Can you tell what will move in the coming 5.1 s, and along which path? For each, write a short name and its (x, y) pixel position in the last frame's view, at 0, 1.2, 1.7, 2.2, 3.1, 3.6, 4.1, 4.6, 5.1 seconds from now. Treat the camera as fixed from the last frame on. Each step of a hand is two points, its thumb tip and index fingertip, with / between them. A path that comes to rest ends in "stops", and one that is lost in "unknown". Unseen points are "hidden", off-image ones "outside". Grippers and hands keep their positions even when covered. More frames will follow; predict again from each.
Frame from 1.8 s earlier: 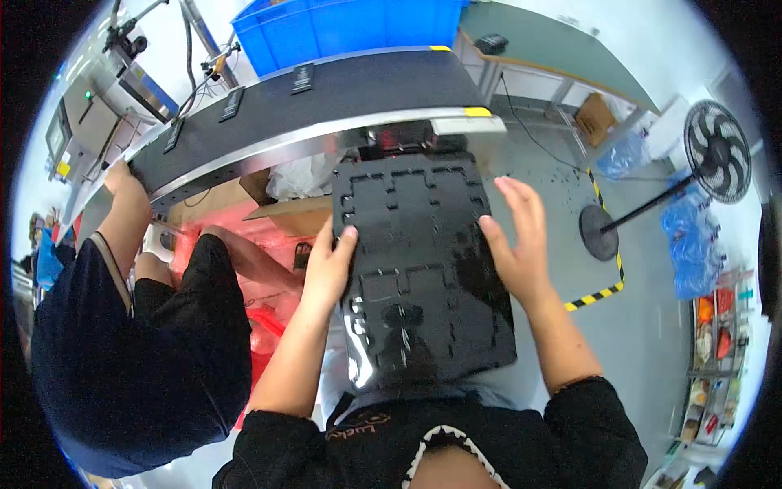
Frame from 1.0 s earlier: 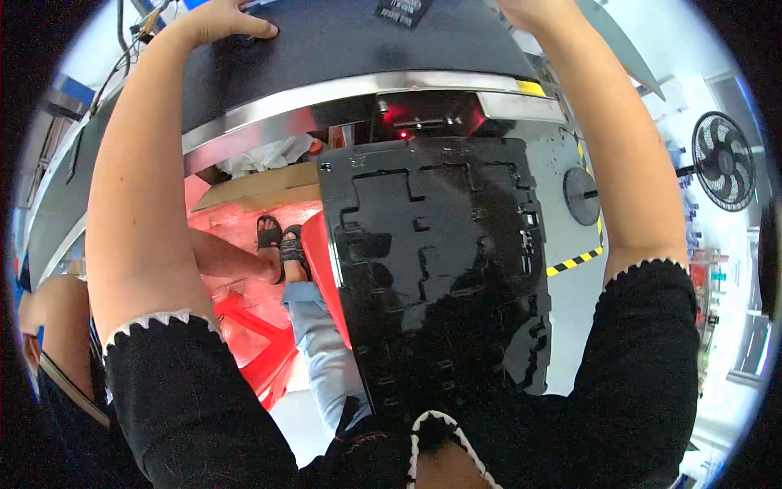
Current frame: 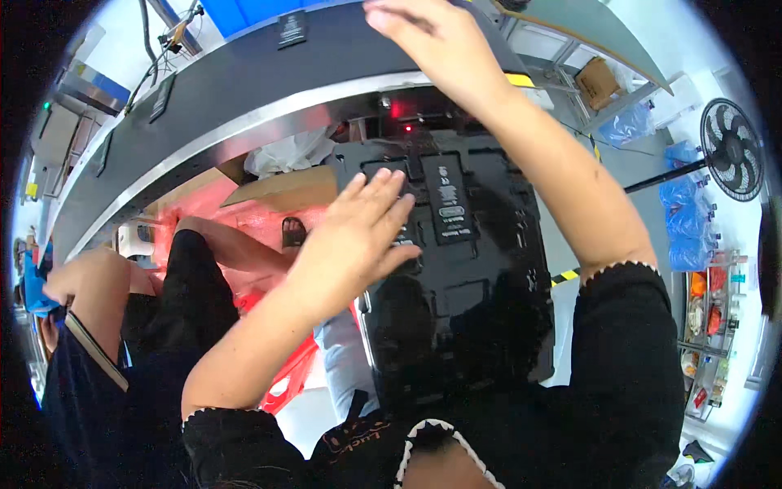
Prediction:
black plastic tray: hidden hidden (137, 180) (137, 180) (137, 180) (137, 180) (137, 180) (251, 111) (350, 308)
black phone battery: (291, 29) (484, 176) (496, 194) stops
black phone battery: (161, 98) (161, 98) (161, 98) (256, 171) (459, 318) (470, 326) stops
black phone battery: (104, 153) (104, 153) (104, 153) (265, 43) (419, 341) stops
black phone battery: hidden (124, 127) (124, 127) (124, 127) (124, 127) (124, 127) (359, 28) (534, 327) (509, 313)
left hand: (408, 253)/(409, 199) (478, 272)/(496, 214) (222, 56)/(207, 20) (271, 46)/(259, 26) (430, 372)/(410, 305) (431, 380)/(420, 310) (374, 326)/(337, 274) (192, 155)/(205, 144) (217, 321)/(243, 303)
right hand: (376, 24)/(368, 9) (492, 220)/(488, 195) (372, 23)/outside outside (464, 357)/(452, 326) (332, 48)/outside outside (508, 284)/(501, 261) (488, 339)/(487, 306)

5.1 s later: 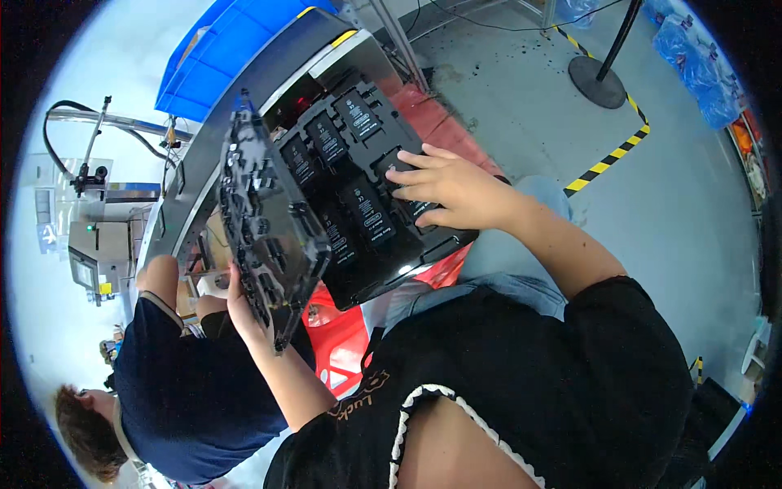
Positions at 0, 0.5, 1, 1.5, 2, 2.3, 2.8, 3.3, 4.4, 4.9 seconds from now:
black plastic tray: (269, 220) (340, 210) (366, 185) (360, 186) (369, 182) stops
black phone battery: hidden (194, 141) (194, 141) (194, 141) (251, 64) (239, 62) (298, 139) (294, 141) (325, 136) (325, 136)
black phone battery: hidden hidden (166, 172) (166, 172) (210, 121) (223, 107) (267, 163) (288, 164) (297, 160) (297, 160)
black phone battery: hidden hidden (151, 215) (151, 215) (151, 215) (151, 215) (151, 215) (151, 215) (323, 109) (348, 114)
black phone battery: hidden hidden hidden hidden (154, 218) (154, 218) (154, 218) (154, 218) (226, 110) (315, 210)
left hand: (228, 266)/(242, 252) (257, 249)/(273, 236) (306, 212)/(294, 201) (317, 223)/(302, 206) (227, 129)/(210, 101) (238, 109)/(220, 92) (310, 194)/(293, 144) (327, 184)/(307, 150) (237, 118)/(223, 99) (333, 252)/(298, 177)
right hand: (422, 224)/(403, 196) (422, 196)/(405, 181) (428, 168)/(424, 140) (402, 113)/(400, 75) (283, 60)/(267, 44) (270, 36)/(266, 28) (355, 159)/(323, 136) (325, 137)/(310, 122) (360, 99)/(352, 91) (393, 126)/(367, 117)

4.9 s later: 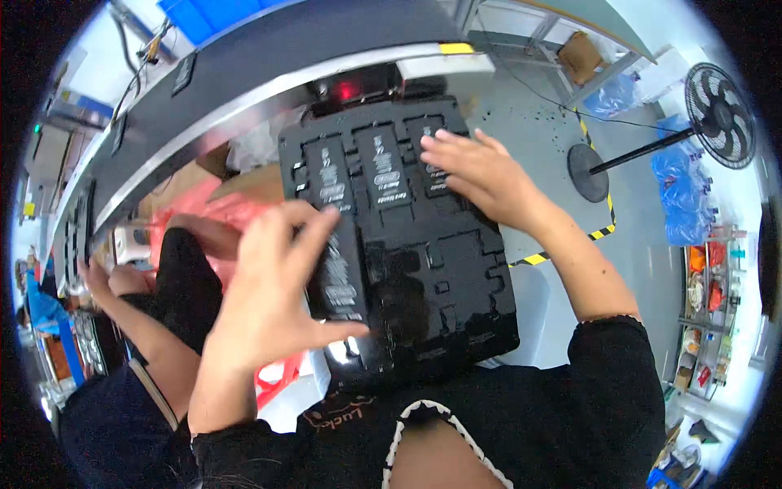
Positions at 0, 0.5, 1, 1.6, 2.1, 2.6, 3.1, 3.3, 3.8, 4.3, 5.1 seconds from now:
black plastic tray: (76, 232) (76, 232) (76, 232) (76, 232) (76, 232) (76, 232) (76, 232) (262, 71) (300, 68) (376, 220) (396, 242)
black phone battery: (340, 269) (360, 320) (357, 312) (357, 312) (357, 312) (357, 312) (357, 312) (357, 312) (357, 312) hidden hidden
black phone battery: (183, 73) (183, 73) (183, 73) (371, 25) (464, 280) (444, 259) (445, 261) (445, 261) (445, 261) hidden hidden
black phone battery: (119, 132) (119, 132) (119, 132) (232, 37) (406, 304) (399, 281) (395, 275) (395, 275) (395, 275) hidden hidden
left hand: (346, 326)/(330, 215) (396, 343)/(361, 265) (230, 125)/(215, 84) (239, 52)/(225, 26) (405, 333)/(407, 241) (412, 309)/(389, 251) (411, 306)/(382, 255) (224, 148)/(246, 172) (200, 126)/(213, 115) (262, 140)/(267, 151) (218, 67)/(210, 21)
right hand: (451, 183)/(426, 156) (469, 156)/(448, 130) (304, 22)/outside outside (464, 265)/(446, 230) (457, 290)/(439, 271) (511, 311)/(510, 299) (526, 303)/(523, 294) (555, 287)/(550, 280) (459, 181)/(460, 163) (362, 21)/outside

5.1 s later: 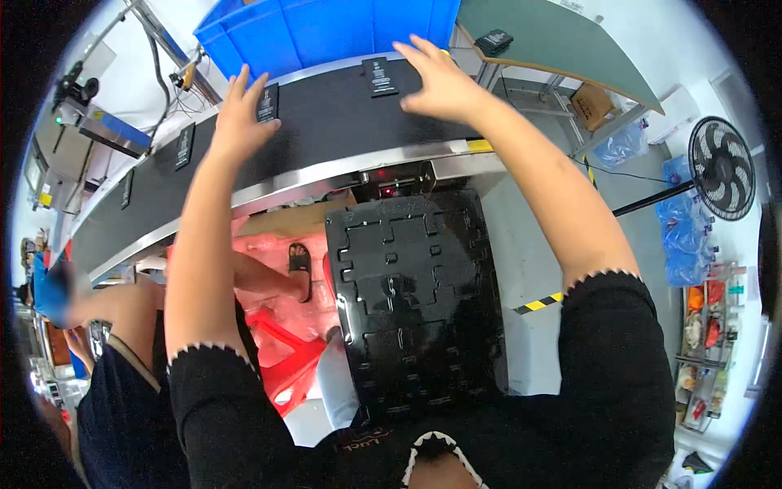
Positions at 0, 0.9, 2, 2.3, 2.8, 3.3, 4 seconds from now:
black phone battery: (380, 76) (424, 232) (415, 246) stops
black phone battery: (266, 104) (364, 257) (372, 254) stops
black phone battery: (184, 145) (184, 145) (184, 145) (419, 77) (469, 236) (454, 255) (459, 241)
black phone battery: (127, 188) (127, 188) (127, 188) (127, 188) (329, 96) (377, 225) (393, 370)
black phone battery: hidden (189, 125) (189, 125) (189, 125) (189, 125) (189, 125) (345, 79)
left hand: (269, 119)/(264, 71) (361, 295)/(370, 231) (410, 311)/(398, 256) (423, 302)/(427, 258) (336, 119)/(333, 76) (385, 246)/(398, 164) (406, 401)/(399, 353)
right hand: (406, 102)/(398, 43) (412, 217)/(397, 201) (411, 93)/(412, 64) (422, 92)/(405, 65) (463, 207)/(444, 190) (456, 286)/(446, 240) (351, 96)/(341, 52)

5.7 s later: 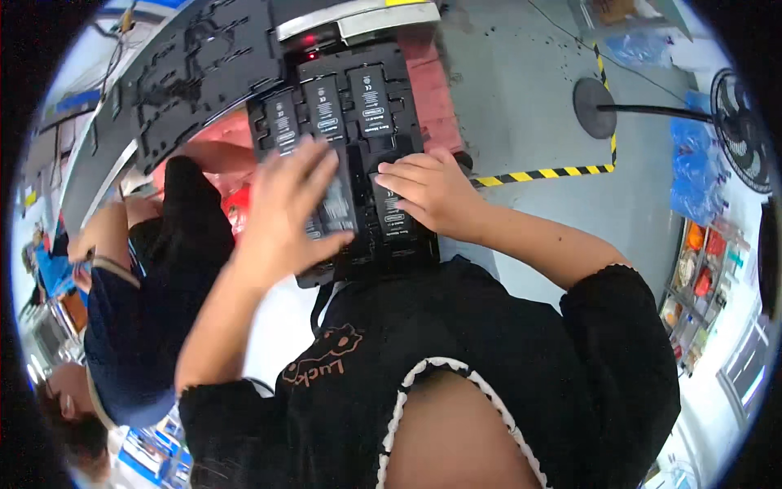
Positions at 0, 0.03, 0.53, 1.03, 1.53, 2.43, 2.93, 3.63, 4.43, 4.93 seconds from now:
black plastic tray: (205, 76) (205, 76) (205, 76) (272, 99) (346, 161) (348, 170) stops
black phone battery: (391, 205) (390, 210) (388, 233) (388, 233) hidden hidden hidden hidden hidden hidden
black phone battery: (332, 202) (338, 213) (362, 213) (347, 219) hidden hidden hidden hidden hidden hidden
black phone battery: hidden hidden (115, 102) (115, 102) (115, 102) (115, 102) outside (330, 117) (318, 123) (318, 123)
black phone battery: hidden hidden (52, 301) (52, 301) (52, 301) (52, 301) outside (253, 139) (275, 138) (275, 138)
black phone battery: hidden hidden hidden (47, 344) (47, 344) (47, 344) (47, 344) (47, 344) outside (348, 106)
black phone battery: hidden hidden hidden hidden hidden (81, 127) (81, 127) (81, 127) (202, 15) (213, 79)
left hand: (327, 215)/(324, 140) (339, 250)/(335, 179) (388, 233)/(379, 191) (242, 161)/(263, 153) (272, 138)/(239, 121) (250, 130)/(224, 96) outside (292, 167)/(282, 111) (205, 33)/outside (239, 91)/(224, 32)
right hand: (402, 214)/(378, 181) (400, 210)/(377, 181) (413, 199)/(412, 177) (315, 173)/(304, 158) (410, 154)/(447, 140) (397, 41)/(406, 27) outside (346, 144)/(333, 104) outside (400, 139)/(375, 92)

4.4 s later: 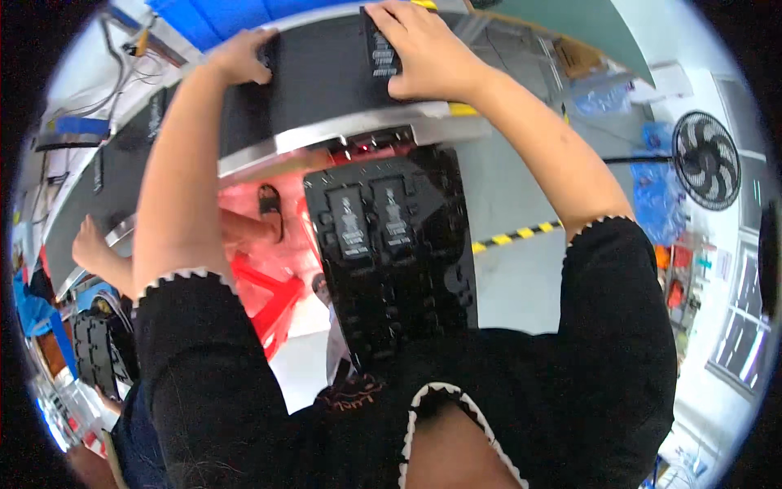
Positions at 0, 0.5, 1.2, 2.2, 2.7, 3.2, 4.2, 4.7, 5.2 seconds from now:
black plastic tray: (95, 352) (95, 352) (95, 352) (95, 352) (95, 352) (95, 352) (300, 117) (399, 278) (419, 306)
black phone battery: (382, 46) (446, 217) (438, 218) (438, 218) (438, 218) (438, 218) (438, 218) hidden hidden
black phone battery: (265, 55) (333, 159) (377, 337) (376, 343) (376, 343) (376, 343) (376, 343) hidden hidden
black phone battery: (156, 114) (156, 114) (156, 114) (389, 170) (408, 295) (409, 307) (409, 307) hidden hidden
black phone battery: hidden hidden hidden hidden (284, 367) (284, 367) (472, 352) hidden hidden
left hand: (255, 76)/(274, 29) (320, 167)/(317, 95) (373, 335)/(373, 294) (387, 347)/(381, 308) (372, 332)/(374, 307) (402, 329)/(409, 301) (227, 163)/(236, 148) (289, 203)/(283, 199) (326, 211)/(319, 212)
right hand: (391, 69)/(369, 9) (443, 232)/(431, 189) (434, 208)/(417, 177) (399, 195)/(377, 117) (419, 321)/(415, 296) (365, 154)/(353, 107) (451, 310)/(439, 277) (507, 237)/(474, 236) (454, 212)/(448, 202)

